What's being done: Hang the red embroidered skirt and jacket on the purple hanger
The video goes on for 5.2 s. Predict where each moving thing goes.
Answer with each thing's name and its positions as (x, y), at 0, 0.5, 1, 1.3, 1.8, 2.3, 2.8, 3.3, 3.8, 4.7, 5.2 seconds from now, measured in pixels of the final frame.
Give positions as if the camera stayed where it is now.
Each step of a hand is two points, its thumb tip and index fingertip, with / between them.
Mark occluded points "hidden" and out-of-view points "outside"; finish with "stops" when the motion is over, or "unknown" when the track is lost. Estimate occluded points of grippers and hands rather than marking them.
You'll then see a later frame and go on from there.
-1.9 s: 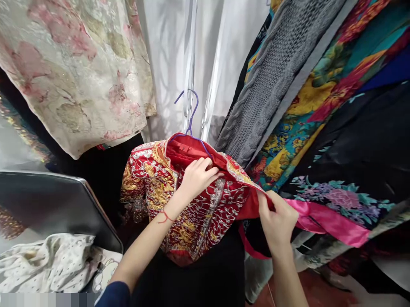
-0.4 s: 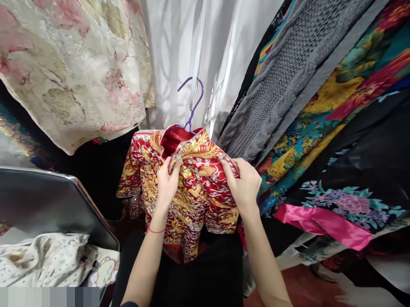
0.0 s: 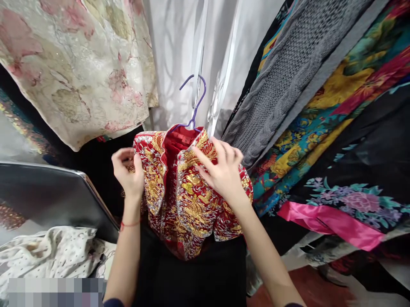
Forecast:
red and gold embroidered jacket: (191, 188) (187, 182) (194, 187) (197, 185) (196, 180) (196, 181) (196, 178) stops
left hand: (138, 156)/(131, 152) (137, 137)/(135, 140) (153, 180)/(138, 170) (165, 195)/(164, 198) (183, 194)/(181, 195) (169, 212)/(169, 213) (179, 225)/(179, 226) (183, 223)/(181, 222) (184, 223)/(183, 223) (177, 222)/(177, 224) (179, 225)/(179, 222)
right hand: (201, 164)/(197, 147) (203, 140)/(202, 139) (200, 166)/(200, 153) (189, 213)/(191, 219) (196, 213)/(194, 213) (190, 221)/(191, 220) (183, 225)/(185, 221) (183, 229)/(189, 219) (184, 226)/(188, 218) (177, 224)/(176, 233) (179, 224)/(180, 228)

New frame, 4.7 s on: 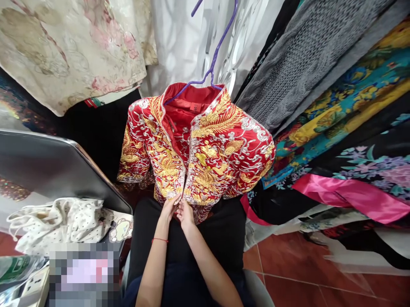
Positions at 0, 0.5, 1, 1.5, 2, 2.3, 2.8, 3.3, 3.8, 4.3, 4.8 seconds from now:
red and gold embroidered jacket: (199, 152) (199, 151) (200, 151) (198, 154) (198, 152) (195, 144) (191, 152) (196, 156) (197, 145) (194, 154) (191, 160)
left hand: (181, 195)/(180, 196) (183, 197)/(182, 195) (188, 199)/(187, 199) (183, 196)/(179, 203) (185, 182)/(186, 181) (186, 184)/(188, 184) (178, 157)/(178, 157) (159, 108)/(156, 108) (163, 85)/(158, 94) (161, 112)/(143, 128) (165, 115)/(147, 135)
right hand: (181, 197)/(180, 204) (183, 197)/(184, 200) (187, 193)/(188, 197) (189, 177)/(189, 179) (188, 172)/(187, 175) (189, 148)/(189, 153) (193, 133)/(194, 143) (204, 128)/(208, 134) (251, 108)/(251, 117) (243, 123)/(250, 132) (199, 136)/(198, 147)

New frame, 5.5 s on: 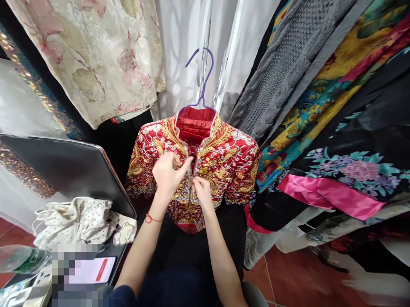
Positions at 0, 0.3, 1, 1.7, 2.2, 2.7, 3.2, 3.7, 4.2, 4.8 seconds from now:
red and gold embroidered jacket: (200, 162) (199, 161) (201, 164) (204, 165) (221, 171) (277, 168) (217, 214) (190, 279) (178, 276) (179, 279)
red embroidered skirt: (188, 217) (188, 217) (188, 217) (188, 217) (188, 217) (190, 176) (175, 193) stops
left hand: (187, 156)/(176, 163) (188, 173)/(182, 184) (177, 187)/(173, 199) (146, 144)/(149, 137) unknown
right hand: (192, 176)/(193, 187) (190, 185)/(190, 194) (186, 197)/(186, 200) (212, 134)/(219, 135) (228, 141)/(229, 143) (330, 128)/(311, 142) (228, 195)/(225, 206) (181, 241)/(175, 250) (205, 237)/(198, 213) (244, 279)/(237, 267)

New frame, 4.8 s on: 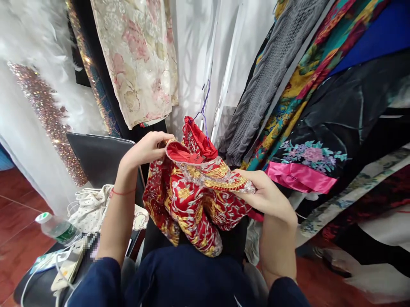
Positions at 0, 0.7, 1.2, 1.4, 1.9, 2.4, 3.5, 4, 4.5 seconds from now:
red and gold embroidered jacket: (195, 196) (188, 191) (173, 159) (148, 146) (114, 149) (114, 152) (86, 144) (92, 145) (92, 145)
red embroidered skirt: (197, 141) (197, 141) (197, 141) (197, 141) (197, 141) (197, 141) (192, 175) (189, 164) (187, 150)
left hand: (176, 151)/(174, 153) (179, 153)/(189, 143) unknown
right hand: (228, 187)/(226, 189) (206, 140)/(209, 139) (168, 130)/(173, 126) (150, 138)/(148, 128) (124, 171)/(117, 170) (125, 180)/(116, 175) (196, 144)/(195, 131) (194, 148)/(195, 141) (192, 144)/(191, 145)

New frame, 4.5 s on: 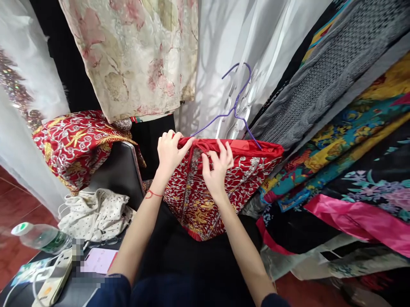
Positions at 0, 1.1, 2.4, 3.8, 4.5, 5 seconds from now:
red embroidered skirt: (208, 188) (221, 176) (220, 178) (216, 179) (215, 176) (218, 182)
left hand: (192, 138)/(182, 144) (176, 154)/(186, 143) (192, 144)/(187, 151) (203, 153)/(194, 155) (178, 130)/(178, 130) (170, 140)/(172, 143)
right hand: (207, 155)/(205, 156) (197, 176)/(193, 177) (196, 163)/(194, 170) (185, 184)/(183, 191) (262, 163)/(264, 160) (273, 163)/(273, 162)

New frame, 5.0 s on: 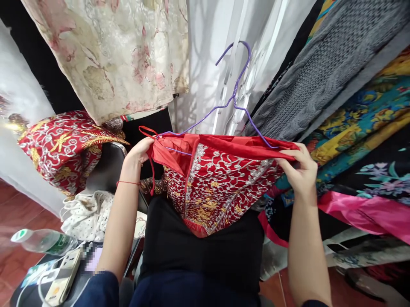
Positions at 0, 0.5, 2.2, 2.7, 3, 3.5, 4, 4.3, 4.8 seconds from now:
red embroidered skirt: (215, 181) (216, 204) (145, 171) (33, 136) (72, 174) (36, 180) (102, 193) (139, 200) (183, 202)
left hand: (163, 138)/(165, 140) (177, 163)/(180, 160) (78, 127)/(69, 122) outside unknown
right hand: (275, 157)/(275, 156) (279, 204)/(283, 197) (169, 156)/(165, 148) (64, 98)/(55, 83) (74, 171)/(59, 141) (59, 147)/(55, 138) unknown

